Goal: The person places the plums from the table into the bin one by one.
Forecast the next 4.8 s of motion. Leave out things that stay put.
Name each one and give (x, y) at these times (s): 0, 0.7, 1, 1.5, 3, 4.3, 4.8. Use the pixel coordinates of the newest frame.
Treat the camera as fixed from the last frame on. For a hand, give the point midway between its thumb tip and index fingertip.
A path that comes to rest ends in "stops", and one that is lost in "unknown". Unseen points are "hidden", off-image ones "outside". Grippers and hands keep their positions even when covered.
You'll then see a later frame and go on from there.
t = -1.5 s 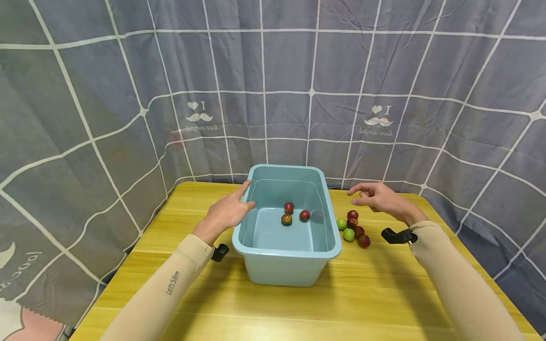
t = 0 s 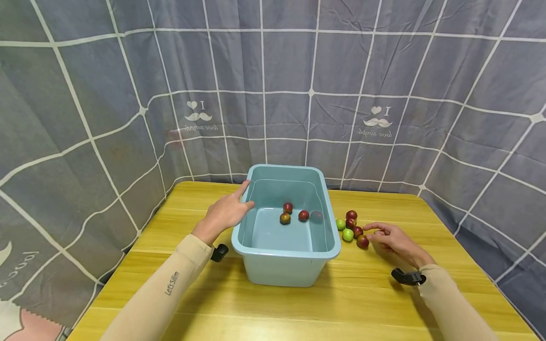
red plum: (363, 242) (363, 242) (362, 243) (362, 243) (364, 235) (344, 196) (328, 187)
right hand: (363, 234) (362, 239) (362, 241) (361, 241) (363, 233) (343, 195) (327, 186)

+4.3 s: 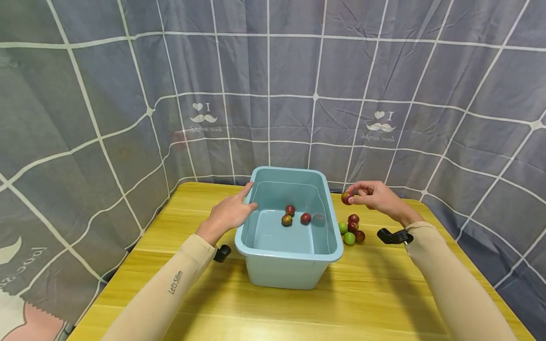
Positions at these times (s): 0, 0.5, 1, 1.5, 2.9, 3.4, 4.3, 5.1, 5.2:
red plum: (347, 199) (332, 189) (313, 187) (294, 189) (274, 216) stops
right hand: (346, 198) (330, 188) (309, 186) (289, 189) (272, 194) (287, 191) (339, 197) (357, 216) (358, 218)

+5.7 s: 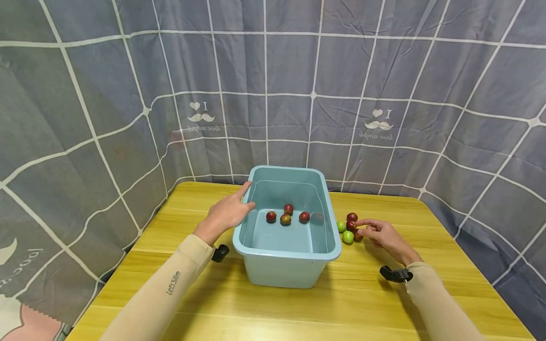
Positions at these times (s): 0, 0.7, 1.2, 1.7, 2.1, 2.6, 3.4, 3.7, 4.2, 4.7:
red plum: (358, 235) (358, 235) (358, 233) (358, 233) (358, 234) (359, 233) (361, 219) (358, 210) (348, 195) (329, 187)
right hand: (355, 228) (356, 232) (356, 232) (356, 233) (356, 233) (357, 232) (359, 217) (357, 209) (347, 193) (326, 187)

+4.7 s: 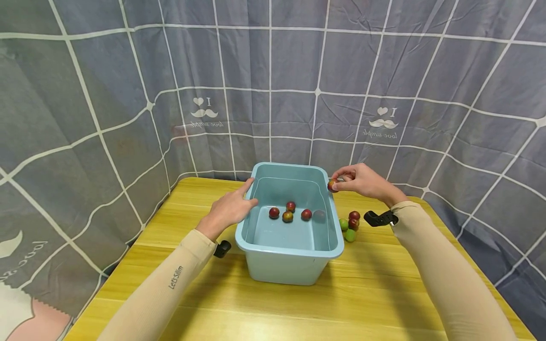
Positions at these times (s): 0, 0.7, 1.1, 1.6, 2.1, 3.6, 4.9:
red plum: (333, 186) (310, 181) (300, 183) (295, 188) (296, 199) hidden hidden
right hand: (329, 185) (304, 182) (295, 184) (290, 190) (290, 192) (341, 192) (355, 208)

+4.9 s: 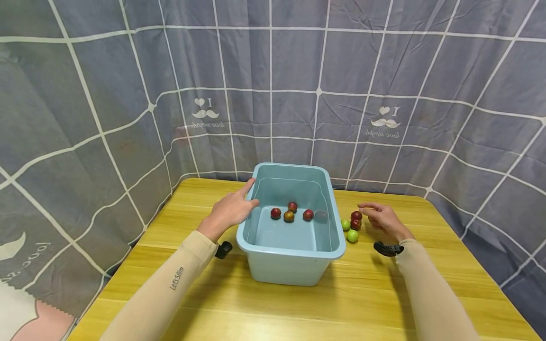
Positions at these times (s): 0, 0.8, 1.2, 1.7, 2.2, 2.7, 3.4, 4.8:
red plum: (357, 216) (357, 216) (357, 216) (353, 215) (354, 215) (354, 215) (358, 212) (354, 189)
right hand: (357, 208) (357, 211) (356, 212) (355, 213) (354, 214) (355, 214) (358, 212) (354, 189)

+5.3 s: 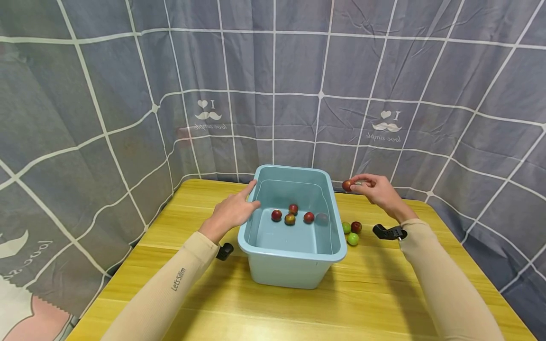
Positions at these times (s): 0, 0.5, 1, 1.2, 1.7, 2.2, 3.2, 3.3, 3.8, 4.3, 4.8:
red plum: (347, 186) (335, 183) (316, 187) (310, 191) (301, 198) (300, 204) (286, 226) stops
right hand: (348, 186) (334, 182) (314, 187) (308, 190) (298, 198) (297, 205) (306, 197) (311, 195) (336, 194) (351, 199) (356, 207)

